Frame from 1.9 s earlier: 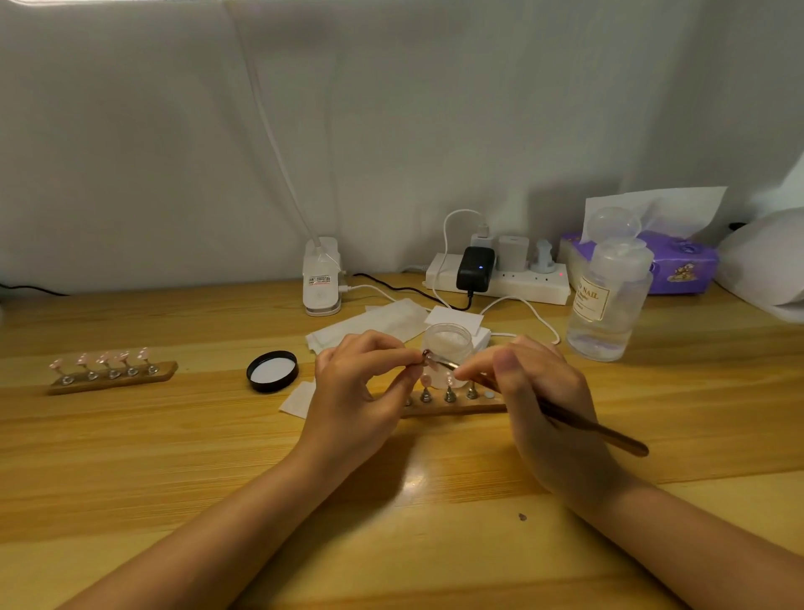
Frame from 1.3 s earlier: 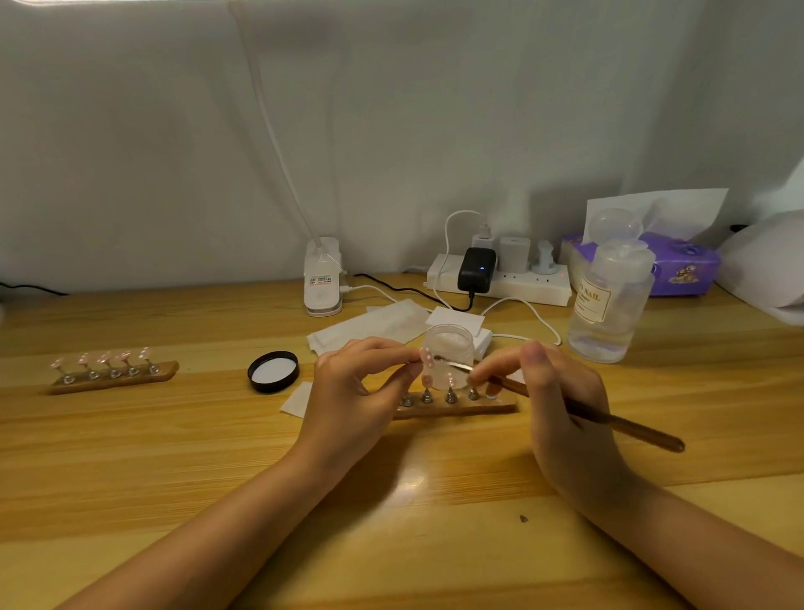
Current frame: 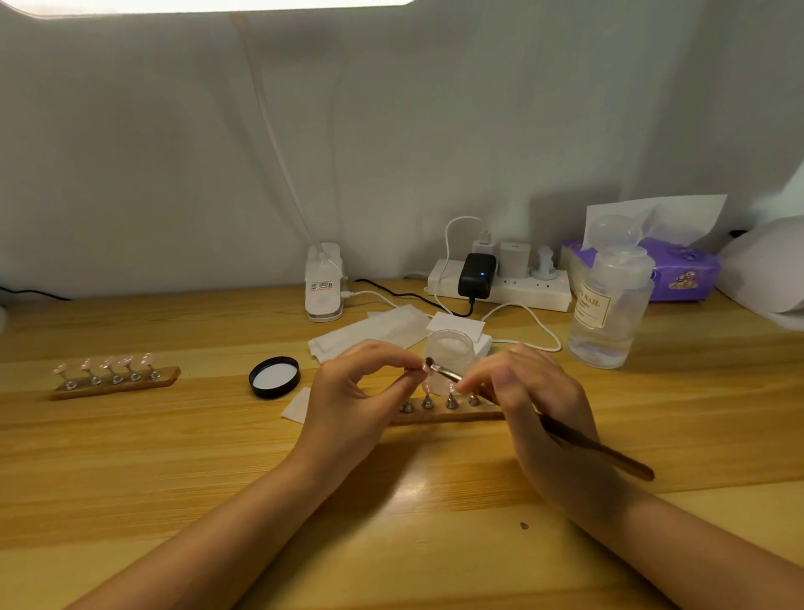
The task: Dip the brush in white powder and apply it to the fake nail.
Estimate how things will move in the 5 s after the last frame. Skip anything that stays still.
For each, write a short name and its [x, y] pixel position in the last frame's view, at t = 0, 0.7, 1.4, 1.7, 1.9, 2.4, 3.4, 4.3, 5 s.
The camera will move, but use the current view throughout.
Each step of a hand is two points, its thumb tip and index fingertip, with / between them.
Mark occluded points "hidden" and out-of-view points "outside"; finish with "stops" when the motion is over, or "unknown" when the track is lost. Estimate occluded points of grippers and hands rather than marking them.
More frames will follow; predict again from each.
right hand: [503, 353]/[456, 386] [503, 352]/[463, 381] [507, 350]/[458, 383] [502, 355]/[462, 392] [498, 357]/[455, 403] [509, 355]/[468, 393] [490, 361]/[450, 389] [498, 363]/[458, 407] [497, 364]/[457, 407]

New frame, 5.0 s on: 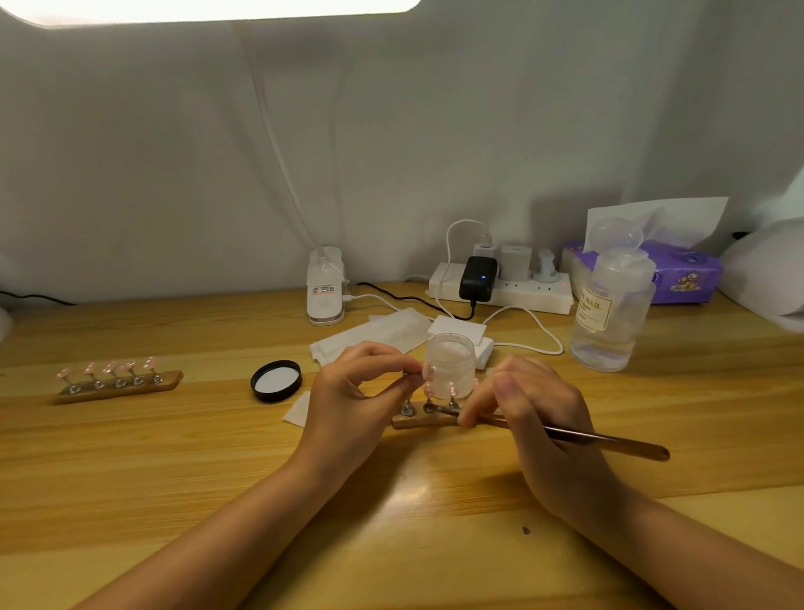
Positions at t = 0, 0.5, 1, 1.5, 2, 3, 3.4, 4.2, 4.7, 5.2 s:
brown-handled nail brush: [548, 431] [552, 419] [538, 407] [542, 415] [546, 410] [549, 417] [550, 427] [554, 425] [546, 420] [530, 415]
right hand: [498, 368]/[458, 411] [508, 358]/[466, 386] [495, 359]/[459, 376] [502, 360]/[454, 393] [508, 354]/[461, 375] [503, 360]/[459, 390] [499, 368]/[458, 402] [507, 366]/[466, 407] [486, 374]/[461, 395] [478, 371]/[449, 382]

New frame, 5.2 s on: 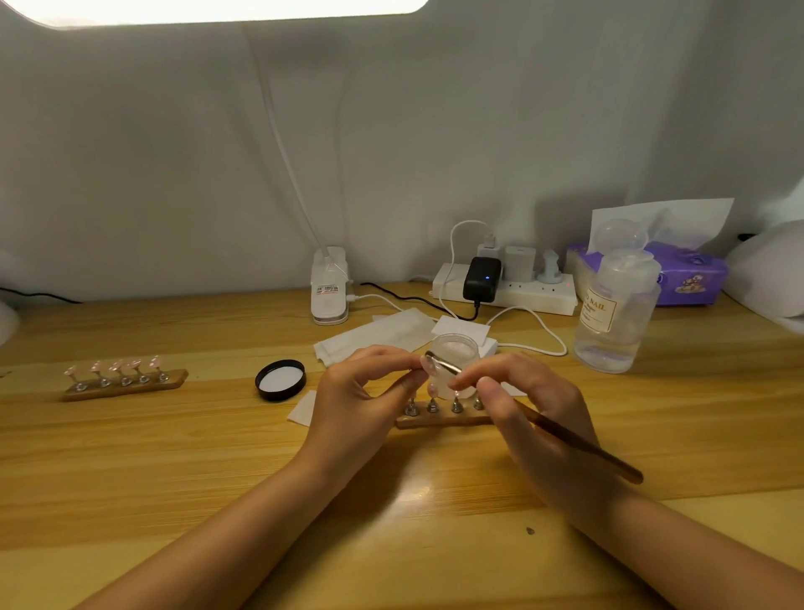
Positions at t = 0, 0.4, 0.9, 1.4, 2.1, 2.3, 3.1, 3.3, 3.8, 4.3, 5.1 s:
brown-handled nail brush: [535, 416] [531, 419] [537, 424] [555, 419] [544, 424] [544, 414] [546, 419] [550, 397] [546, 408] [539, 423] [541, 416]
right hand: [483, 372]/[454, 383] [482, 372]/[450, 380] [486, 366]/[456, 395] [512, 358]/[468, 401] [491, 360]/[454, 386] [506, 360]/[460, 385] [502, 363]/[456, 391] [514, 345]/[471, 371] [501, 353]/[461, 379] [496, 367]/[452, 389] [496, 361]/[454, 388]

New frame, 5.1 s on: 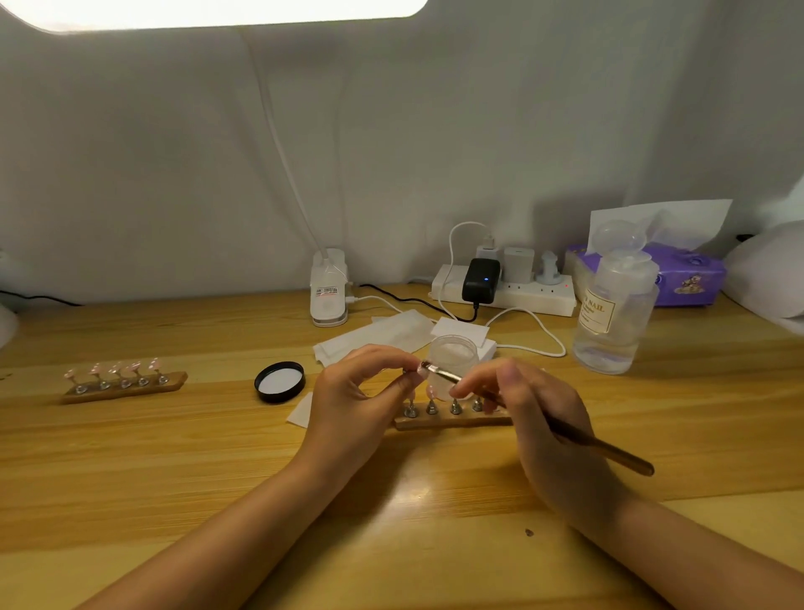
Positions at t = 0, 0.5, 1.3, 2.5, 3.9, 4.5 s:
brown-handled nail brush: [539, 418] [537, 417] [541, 425] [555, 417] [539, 424] [560, 433]
right hand: [494, 363]/[452, 389] [498, 364]/[452, 390] [497, 363]/[456, 390] [509, 359]/[465, 396] [484, 376]/[457, 391] [497, 374]/[475, 417]

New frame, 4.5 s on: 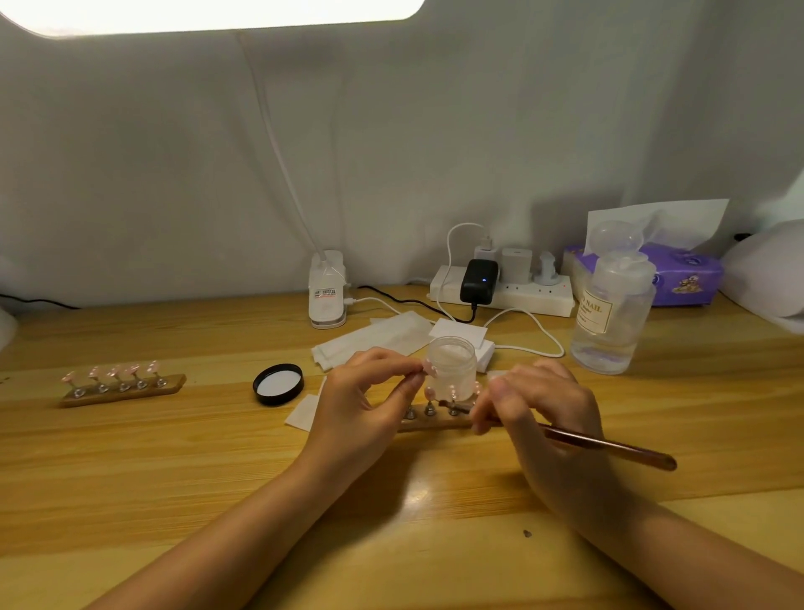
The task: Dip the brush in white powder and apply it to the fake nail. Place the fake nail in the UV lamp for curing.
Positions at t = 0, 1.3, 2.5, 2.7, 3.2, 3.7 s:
brown-handled nail brush: [558, 434] [531, 412] [557, 394] [542, 425] [448, 398] [448, 398]
pink fake nail on a metal peg: [427, 367] [457, 382] [498, 395] [499, 388] [548, 377] outside
wooden nail holder with pink tips: [454, 423] [454, 423] [454, 416] [454, 408] [499, 390] [764, 374]
left hand: [423, 379]/[437, 358] [461, 405]/[456, 361] [445, 417]/[435, 375] [443, 415]/[431, 374] [470, 406]/[456, 348] [692, 402]/[723, 337]
right hand: [494, 375]/[473, 419] [443, 393]/[460, 364] [510, 372]/[506, 353] [511, 369]/[489, 356] [567, 380]/[542, 397] outside/[795, 392]

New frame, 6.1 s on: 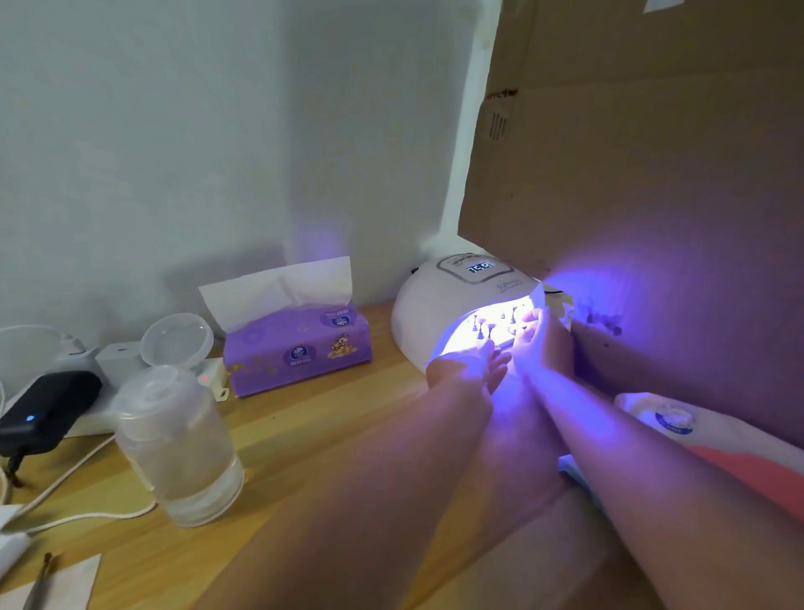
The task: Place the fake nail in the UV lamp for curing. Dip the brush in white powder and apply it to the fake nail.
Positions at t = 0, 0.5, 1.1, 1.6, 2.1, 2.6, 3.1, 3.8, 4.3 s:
brown-handled nail brush: [34, 596] [34, 596] [34, 596] [34, 596] [34, 596] [34, 596] outside outside outside

